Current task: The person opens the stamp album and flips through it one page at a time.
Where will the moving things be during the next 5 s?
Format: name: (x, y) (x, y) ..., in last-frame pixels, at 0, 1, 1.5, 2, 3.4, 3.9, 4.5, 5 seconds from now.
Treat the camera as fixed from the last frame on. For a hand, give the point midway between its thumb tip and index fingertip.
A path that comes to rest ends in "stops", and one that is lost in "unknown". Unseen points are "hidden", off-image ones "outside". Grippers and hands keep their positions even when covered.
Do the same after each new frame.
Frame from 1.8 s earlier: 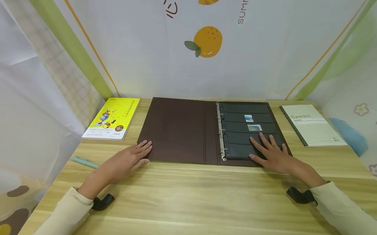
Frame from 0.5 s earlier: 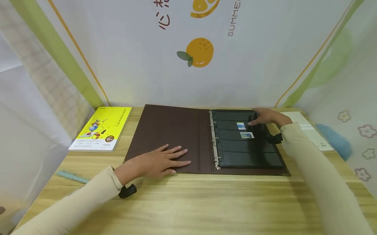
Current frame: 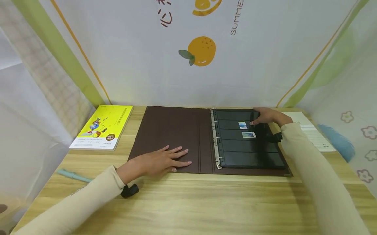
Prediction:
black album page with two blue stamps: (246, 137) (246, 136) hidden hidden (222, 114) (201, 123) (188, 134) (189, 136)
right hand: (253, 116) (268, 115) unknown

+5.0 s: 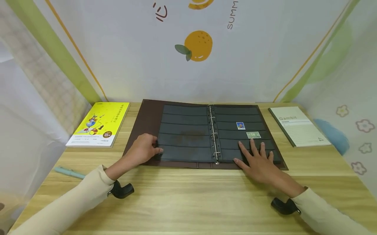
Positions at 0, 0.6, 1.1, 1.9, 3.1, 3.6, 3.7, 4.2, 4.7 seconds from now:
black album page with blue and green stamps: (244, 133) (244, 133) (244, 133) (240, 133) hidden hidden hidden (233, 117) (228, 115)
left hand: (160, 145) (189, 153) stops
right hand: (237, 151) (238, 151) (249, 118) (251, 111) unknown

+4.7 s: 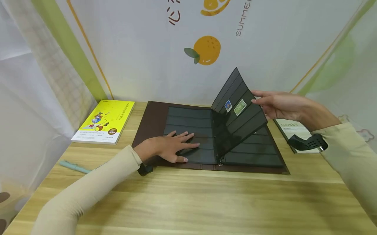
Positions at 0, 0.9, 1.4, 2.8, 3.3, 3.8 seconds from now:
black album page with blue and green stamps: (237, 115) (228, 106) (218, 110) (191, 133) stops
black album page with two pale rectangular stamps: (253, 148) (253, 148) (253, 148) (253, 148) (253, 148) (258, 135)
left hand: (196, 152) (245, 110) (217, 107) (172, 138) unknown
right hand: (253, 94) (237, 91) (243, 101) (249, 151) (249, 151) (255, 113)

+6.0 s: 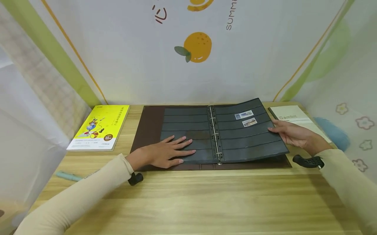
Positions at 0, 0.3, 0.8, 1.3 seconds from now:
black album page with two pale rectangular stamps: (247, 131) (248, 125) (245, 114) (241, 113)
right hand: (271, 122) (270, 114) (266, 96) (258, 91)

